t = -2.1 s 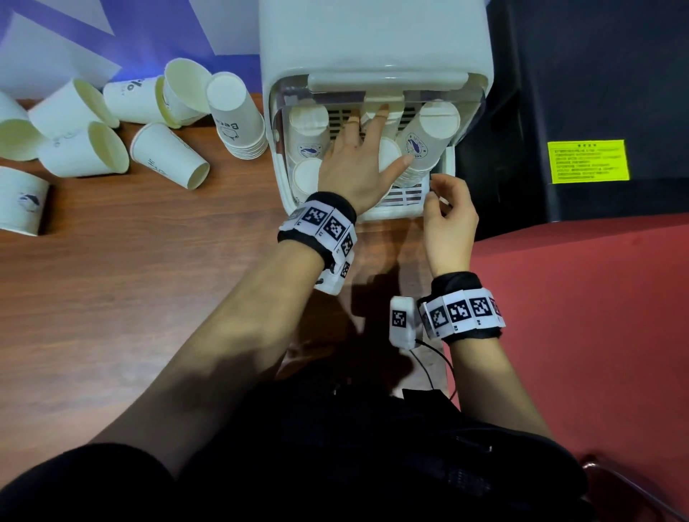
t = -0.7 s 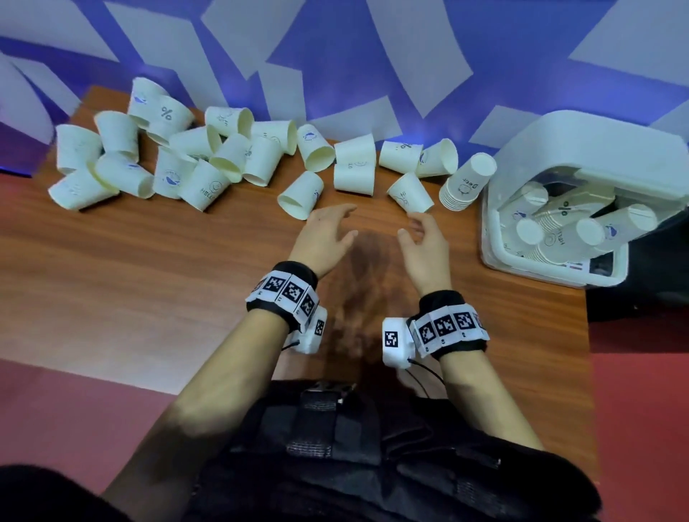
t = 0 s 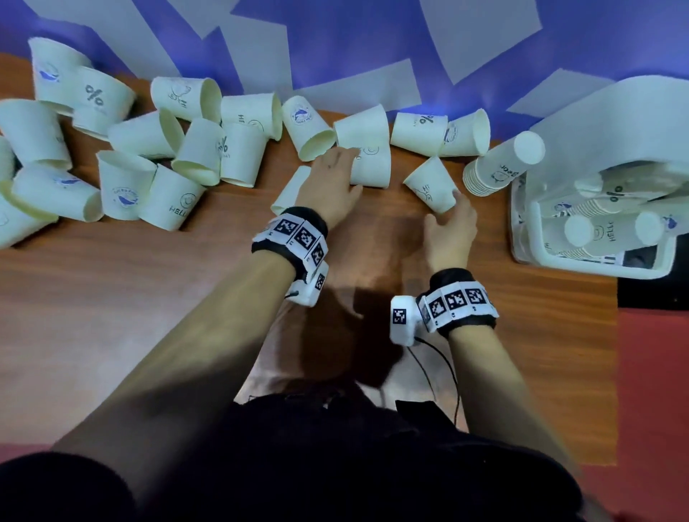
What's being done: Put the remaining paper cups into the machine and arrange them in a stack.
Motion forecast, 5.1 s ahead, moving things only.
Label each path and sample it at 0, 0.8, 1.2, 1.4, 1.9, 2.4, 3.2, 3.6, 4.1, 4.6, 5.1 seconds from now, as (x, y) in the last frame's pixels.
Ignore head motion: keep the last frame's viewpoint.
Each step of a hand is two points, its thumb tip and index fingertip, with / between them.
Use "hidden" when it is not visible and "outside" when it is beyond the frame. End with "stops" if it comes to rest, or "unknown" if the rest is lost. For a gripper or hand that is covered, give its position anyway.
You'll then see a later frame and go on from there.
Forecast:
HELLO smiley paper cup: (370, 167) (386, 181) (402, 219) (414, 240) (471, 248) (522, 253) (539, 248) (645, 260) outside (654, 237) (673, 256)
paper cup with Hi animal drawing: (432, 184) (438, 199) (478, 249) (496, 275) (603, 261) (608, 232) (566, 233) hidden hidden hidden hidden
left hand: (357, 184)/(353, 149) (374, 199)/(361, 167) (393, 240)/(379, 200) (403, 261)/(391, 219) (468, 265)/(445, 222) (521, 267)/(487, 228) (522, 255)/(511, 216) (622, 272)/(614, 232) (684, 250)/(688, 210) (652, 243)/(643, 206) (618, 278)/(619, 251)
right hand: (432, 215)/(455, 191) (429, 214)/(457, 204) (481, 263)/(505, 254) (499, 284)/(526, 271) (611, 268)/(642, 264) (614, 234)/(645, 210) (566, 250)/(586, 210) (648, 284)/(675, 255) outside (679, 280)/outside (681, 300)/outside

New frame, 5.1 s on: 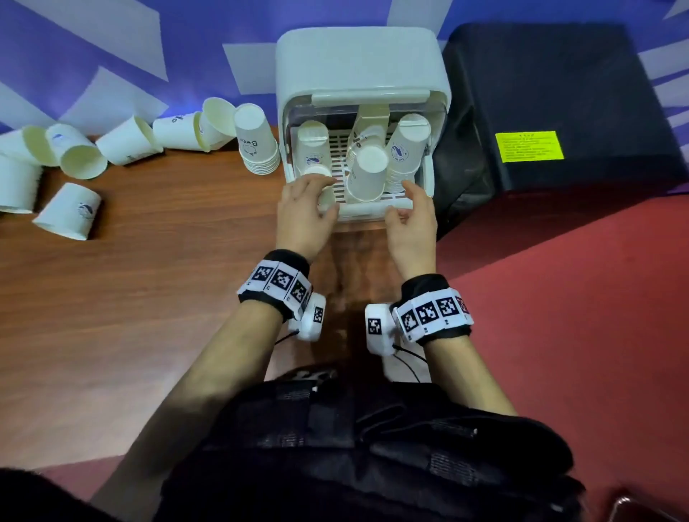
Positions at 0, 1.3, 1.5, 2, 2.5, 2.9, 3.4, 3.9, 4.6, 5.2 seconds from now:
HELLO smiley paper cup: outside outside outside outside outside outside (51, 217) (195, 178) (232, 162) (237, 172)
paper cup with blue logo: (69, 211) (69, 211) (69, 211) (59, 211) (32, 243) (26, 246) (142, 206) (286, 165) (321, 131) (312, 141)
left hand: (333, 203)/(330, 181) outside outside outside outside outside (41, 213)/(38, 207) (194, 177)/(176, 171) (230, 164)/(202, 151) (234, 174)/(206, 161)
right hand: (391, 209)/(401, 183) (28, 242)/(55, 219) (41, 214)/(75, 195) (38, 204)/(81, 178) (30, 236)/(49, 223) (32, 238)/(53, 234) (149, 201)/(177, 201) (284, 164)/(330, 129) (320, 147)/(343, 137) (304, 143)/(319, 124)

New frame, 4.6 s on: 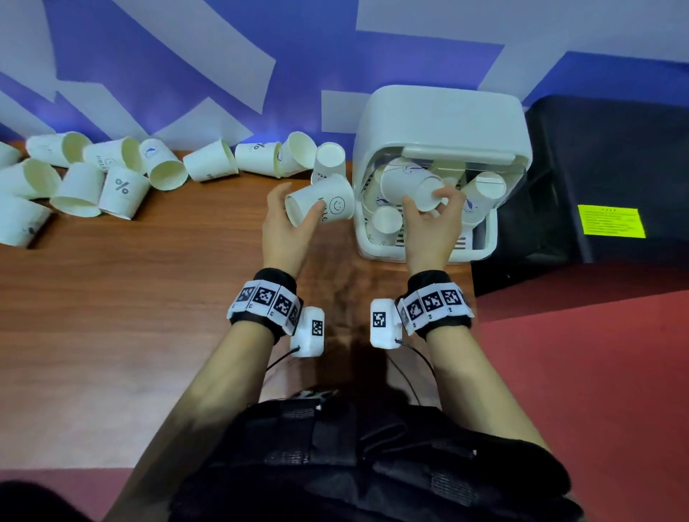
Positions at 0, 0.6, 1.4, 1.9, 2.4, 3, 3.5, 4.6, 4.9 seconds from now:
HELLO smiley paper cup: (321, 201) (319, 209) (321, 209) (349, 221) (445, 206) (448, 214) (438, 230) hidden hidden
paper cup with blue logo: (410, 184) (390, 187) (381, 187) (381, 187) hidden hidden hidden hidden hidden
left hand: (319, 203)/(292, 186) (316, 210)/(289, 193) (321, 212)/(301, 197) (350, 226)/(314, 196) (443, 216)/(437, 180) (442, 229)/(450, 190) (287, 265)/(277, 234) (96, 225)/(91, 204) (117, 211)/(102, 182)
right hand: (406, 198)/(431, 192) (383, 188)/(399, 171) (385, 200)/(390, 183) (465, 228)/(462, 214) (503, 243)/(501, 227) (484, 246)/(482, 228) (373, 254)/(379, 235) (156, 220)/(172, 204) (182, 192)/(191, 158)

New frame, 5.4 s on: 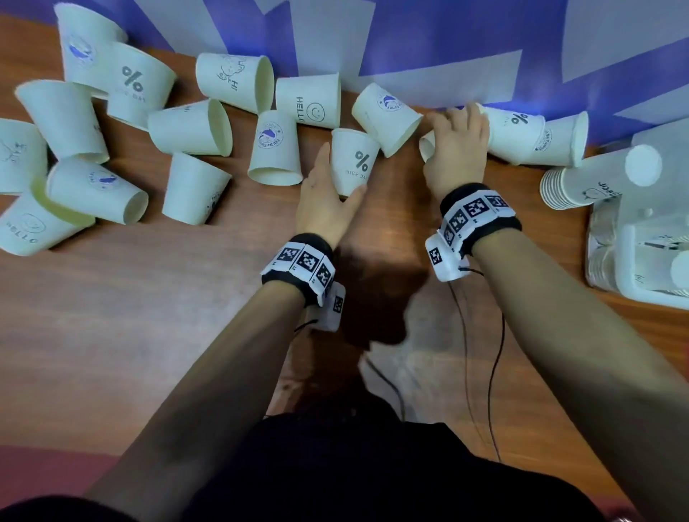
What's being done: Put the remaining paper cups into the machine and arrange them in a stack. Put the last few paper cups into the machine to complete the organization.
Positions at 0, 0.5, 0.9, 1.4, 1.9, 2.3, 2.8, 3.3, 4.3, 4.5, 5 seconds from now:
paper cup with percent sign: (353, 161) (340, 185) (360, 223) (480, 288) (670, 336) outside outside outside outside outside outside
HELLO smiley paper cup: (433, 143) (444, 164) (482, 281) (673, 394) outside outside outside outside outside hidden hidden
left hand: (363, 184)/(325, 145) (346, 212)/(319, 182) (353, 231)/(314, 189) (489, 297)/(460, 240) outside/(673, 293) outside outside outside outside outside outside
right hand: (441, 147)/(435, 120) (434, 156)/(447, 139) (512, 230)/(491, 230) (663, 304)/(653, 281) outside outside outside outside outside outside outside

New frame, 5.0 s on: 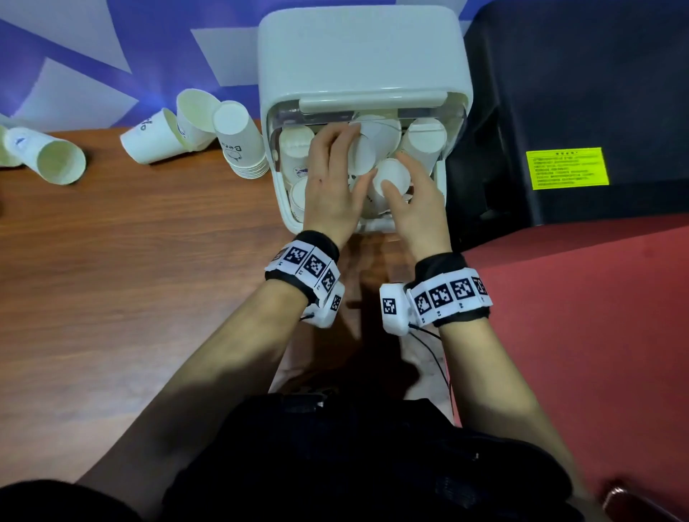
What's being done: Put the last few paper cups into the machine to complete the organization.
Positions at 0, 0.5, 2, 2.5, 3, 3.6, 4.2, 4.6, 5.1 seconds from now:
paper cup with percent sign: (371, 141) (385, 144) (394, 145) (395, 151) hidden hidden hidden hidden hidden
stack of percent-sign paper cups: hidden hidden (378, 130) (373, 144) (377, 150) (375, 152) (372, 154) (366, 160) (355, 151)
left hand: (368, 168)/(351, 132) (377, 167)/(364, 122) (397, 173)/(369, 130) (396, 180)/(375, 130) (387, 167)/(371, 129) (384, 170)/(375, 146) (367, 171)/(360, 165) (373, 184)/(360, 143) (341, 179)/(351, 137)
right hand: (387, 181)/(397, 154) (404, 175)/(405, 127) (428, 144)/(414, 137) (421, 142)/(419, 136) (407, 169)/(421, 150) (395, 185)/(433, 155) (390, 191)/(413, 152) (392, 192)/(416, 153) (367, 200)/(394, 153)

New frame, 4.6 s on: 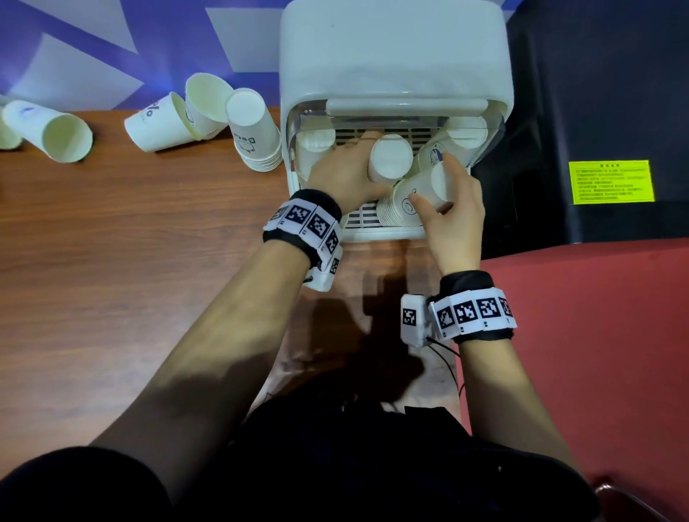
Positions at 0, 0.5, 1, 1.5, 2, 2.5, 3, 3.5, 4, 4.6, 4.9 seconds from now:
paper cup with percent sign: (160, 124) (160, 124) (160, 124) (160, 124) (160, 124) (166, 123) (107, 163) (95, 217) (246, 251) (344, 188) (372, 164)
paper cup with round blue emblem: (208, 104) (208, 104) (208, 104) (208, 104) (208, 104) (208, 105) (147, 129) (179, 195) (373, 222) (488, 206) (497, 197)
stack of HELLO paper cups: (416, 195) (400, 193) (407, 195) stops
stack of percent-sign paper cups: (388, 159) (377, 149) (374, 153) (374, 153) (374, 153) (374, 153) (374, 153) (374, 153) (374, 153) (374, 153) hidden
left hand: (396, 186)/(383, 141) (362, 180)/(374, 135) (246, 241)/(240, 200) (43, 259)/(42, 222) (90, 195)/(89, 157) (153, 147)/(141, 109) (105, 192)/(82, 154) (80, 246)/(54, 179) (231, 282)/(213, 217) (347, 205)/(329, 157) (375, 188)/(356, 145)
right hand: (416, 197)/(444, 155) (389, 204)/(421, 155) (319, 228)/(340, 181) (95, 252)/(117, 213) (135, 192)/(165, 159) (187, 128)/(204, 115) (134, 139)/(149, 162) (144, 223)/(170, 219) (322, 253)/(440, 226) (467, 206)/(515, 182) (480, 197)/(521, 182)

